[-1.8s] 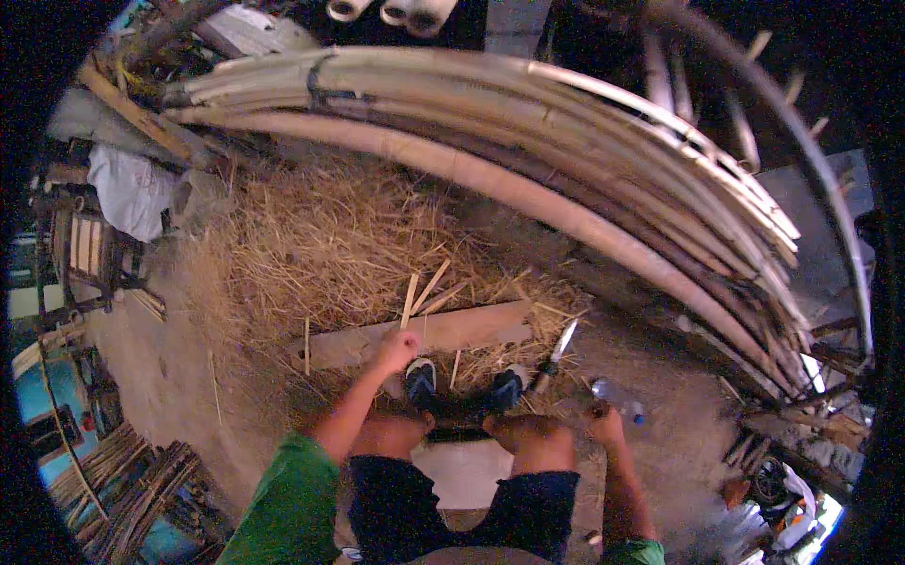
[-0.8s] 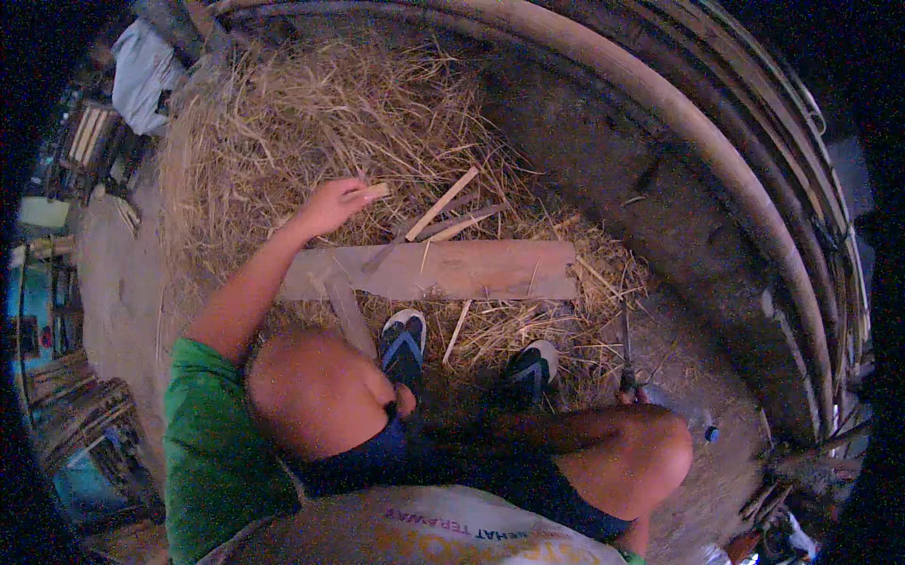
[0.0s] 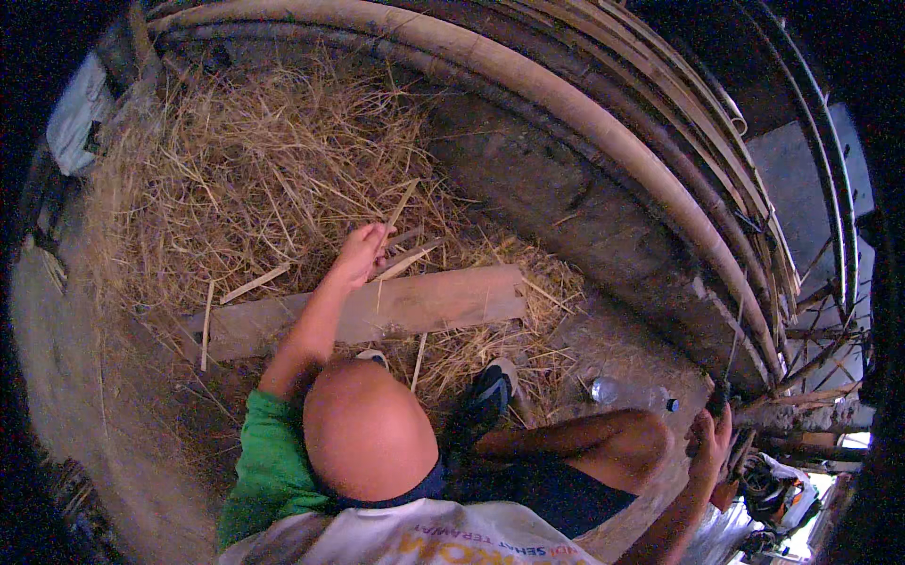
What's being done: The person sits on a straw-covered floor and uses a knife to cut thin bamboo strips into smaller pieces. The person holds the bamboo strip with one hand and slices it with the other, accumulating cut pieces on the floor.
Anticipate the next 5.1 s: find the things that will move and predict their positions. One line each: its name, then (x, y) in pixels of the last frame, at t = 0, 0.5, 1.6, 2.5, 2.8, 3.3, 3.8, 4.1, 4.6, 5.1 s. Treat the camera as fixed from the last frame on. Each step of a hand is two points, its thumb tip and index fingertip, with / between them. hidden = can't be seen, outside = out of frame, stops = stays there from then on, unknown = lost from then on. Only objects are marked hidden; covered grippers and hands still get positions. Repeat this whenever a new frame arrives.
knife with dark handle: (728, 370) (596, 342) (596, 355) (584, 363) (569, 362) (591, 397) (596, 402) (589, 324) (572, 337) (531, 352)
flat pale bamboo strip: (397, 212) (343, 254) (272, 243) (342, 251) stops
wide curved split bamboo section: (310, 372) (310, 372) (310, 372) (285, 360) (267, 341) (386, 400) outside (533, 444) (494, 308) (494, 310)
left hand: (383, 227)/(391, 231) (344, 259)/(369, 270) (288, 238)/(273, 229) (288, 344)/(284, 337) (251, 336)/(250, 319) (311, 363)/(291, 349) (327, 473)/(293, 467) (472, 339)/(457, 293) (478, 289)/(477, 273) (485, 297)/(479, 287)
right hand: (706, 415)/(718, 401) (589, 399)/(605, 374) (587, 410)/(606, 384) (583, 402)/(583, 389) (565, 411)/(566, 389) (583, 446)/(596, 412) (588, 468)/(605, 432) (595, 404)/(614, 362) (570, 376)/(585, 354) (538, 373)/(550, 354)

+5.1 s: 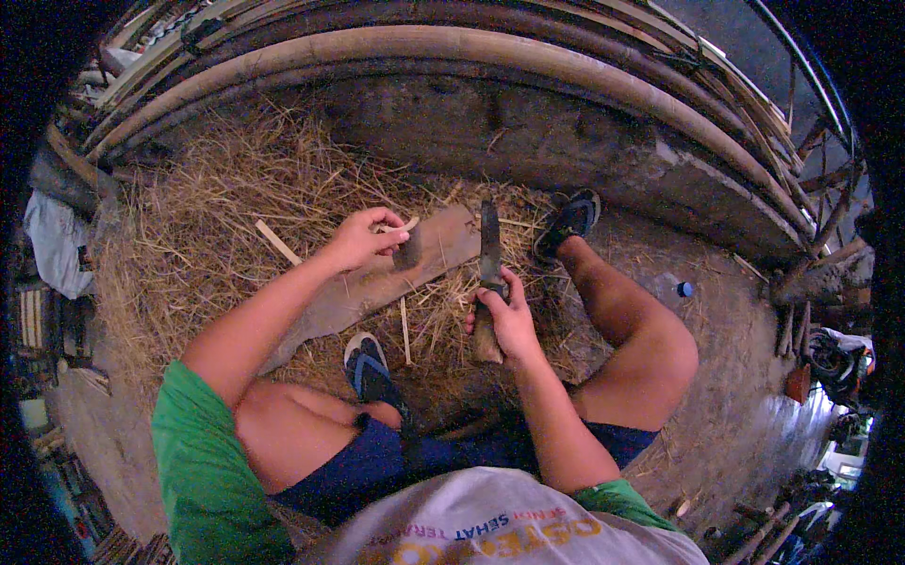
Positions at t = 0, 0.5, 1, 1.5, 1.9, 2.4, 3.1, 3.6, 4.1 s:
knife with dark handle: (489, 275) (470, 273) (464, 268) (452, 272) (448, 280) (447, 281) (428, 274) (426, 276) (434, 269)
wide curved split bamboo section: (404, 243) (410, 240) (409, 241) (410, 251) (417, 278) (403, 252) (400, 256) stops
left hand: (403, 236)/(399, 230) (401, 234)/(400, 230) (403, 234)/(400, 232) (409, 255)/(401, 246) (412, 317)/(410, 301) (392, 252)/(395, 239) (400, 252)/(392, 245) (402, 256)/(394, 249) (404, 260)/(395, 252)
right hand: (479, 291)/(495, 269) (464, 307)/(484, 267) (452, 310)/(476, 279) (451, 313)/(466, 285) (450, 324)/(465, 298) (451, 321)/(464, 294) (432, 307)/(445, 284) stops

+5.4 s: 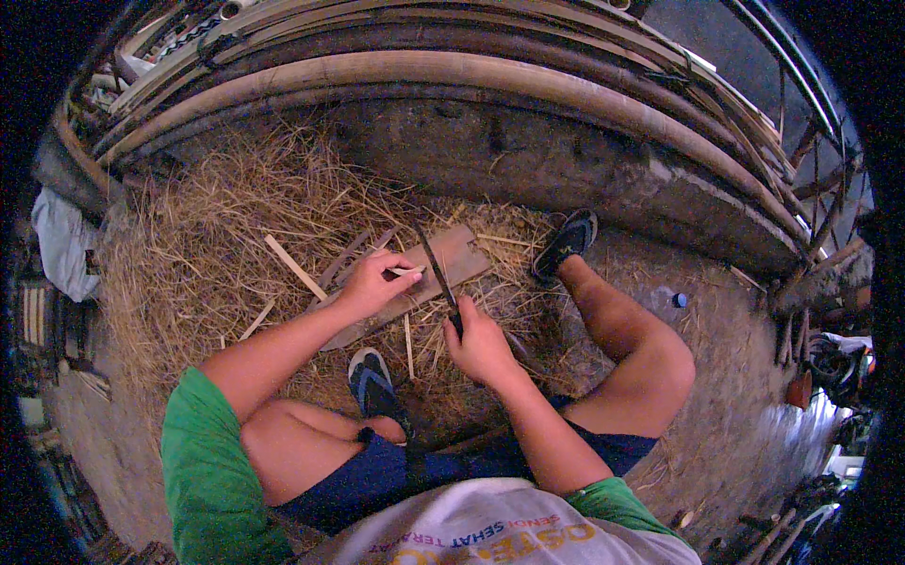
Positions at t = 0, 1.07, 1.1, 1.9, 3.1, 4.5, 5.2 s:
wide curved split bamboo section: (409, 273) (415, 301) (415, 301) (403, 270) stops
left hand: (416, 279)/(408, 270) (417, 340)/(410, 320) (417, 344)/(411, 323) (402, 269)/(398, 255) (407, 280)/(399, 272) stops

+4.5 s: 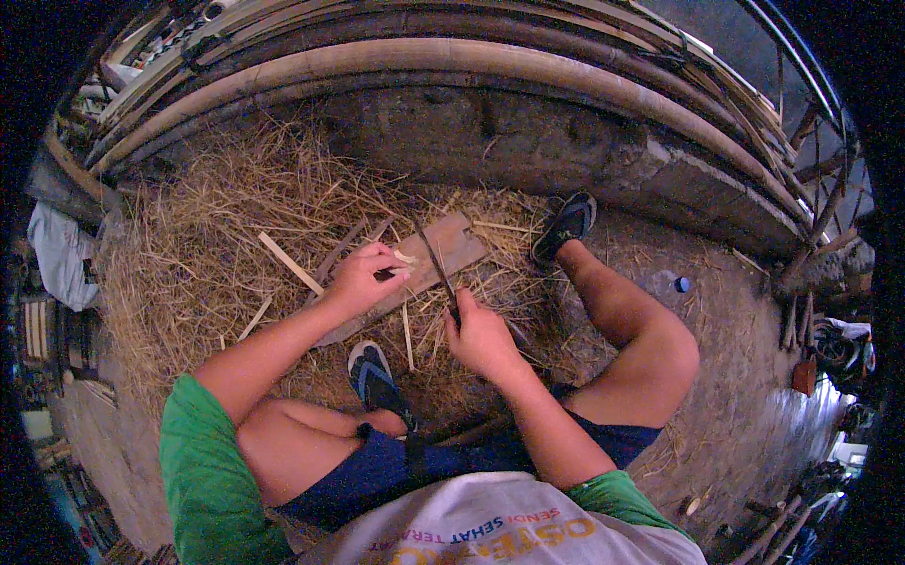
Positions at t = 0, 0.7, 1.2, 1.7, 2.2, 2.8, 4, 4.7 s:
knife with dark handle: (441, 274) (434, 282) (429, 282) (427, 278) (428, 288) (446, 281) (443, 265) (443, 282)
wide curved split bamboo section: (403, 264) (403, 267) (402, 267) (402, 262) (419, 262) (437, 263) (428, 256) (383, 269)
left hand: (406, 277)/(400, 265) (408, 273)/(402, 263) (406, 274)/(399, 264) (407, 272)/(396, 258) (479, 229)/(460, 230) (465, 219)/(457, 215) (426, 249)/(421, 238) (354, 274)/(366, 260)
right hand: (448, 316)/(463, 302) (443, 321)/(454, 302) (439, 323)/(452, 303) (435, 319)/(450, 299) (434, 320)/(448, 298) (445, 312)/(457, 294) (455, 295)/(454, 281) (452, 320)/(456, 303)

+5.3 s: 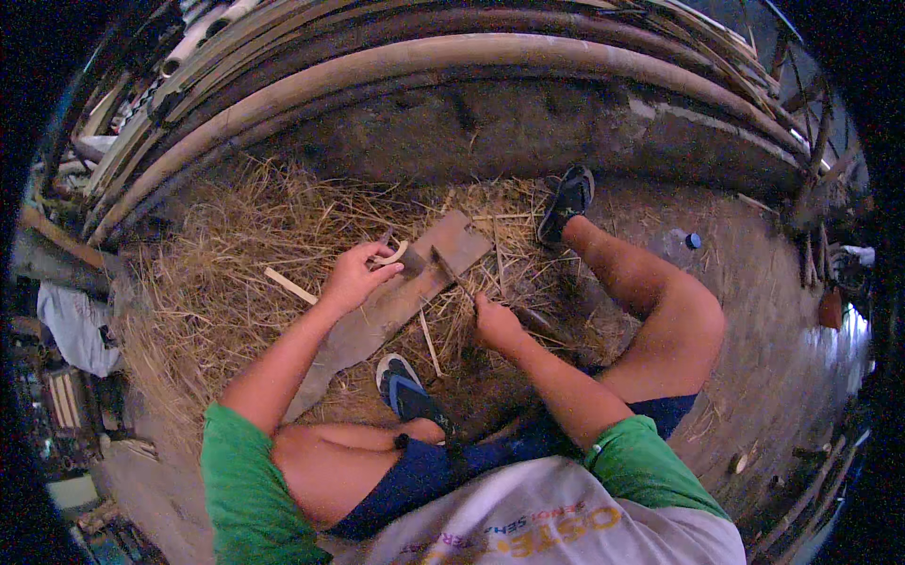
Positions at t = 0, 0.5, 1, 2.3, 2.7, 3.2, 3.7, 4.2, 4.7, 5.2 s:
knife with dark handle: (457, 281) (451, 270) (453, 269) (440, 258) (438, 261) (435, 262) (452, 249) (449, 254) (442, 263) (439, 270)
wide curved split bamboo section: (400, 257) (401, 256) (402, 252) (415, 262) (414, 263) (416, 262) stops
left hand: (399, 268)/(389, 260) (393, 247)/(390, 230) (385, 247)/(382, 237) (414, 246)/(409, 249) (413, 246)/(408, 248) (414, 249)/(409, 247) (406, 250)/(401, 246) (410, 247)/(401, 238) (417, 253)/(414, 249) (413, 253)/(412, 248)
right hand: (481, 321)/(480, 298) (460, 307)/(474, 284) (459, 307)/(472, 284) (442, 290)/(453, 268) (440, 291)/(452, 266) (439, 294)/(450, 271) (451, 280)/(461, 267) (456, 294)/(465, 270) (450, 297)/(457, 269) (451, 302)/(457, 274)

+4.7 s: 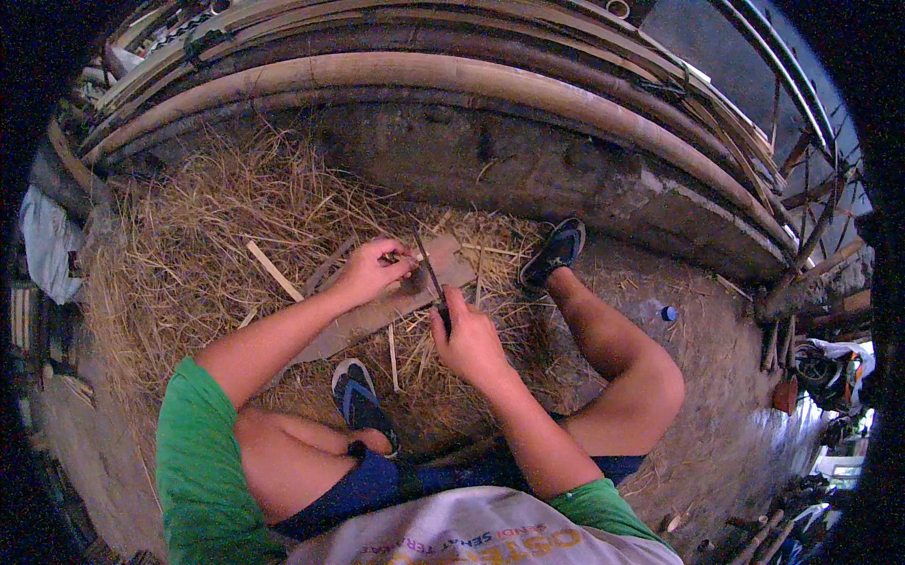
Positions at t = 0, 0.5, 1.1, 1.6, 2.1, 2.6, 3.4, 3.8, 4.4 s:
knife with dark handle: (434, 281) (429, 287) (418, 283) stops

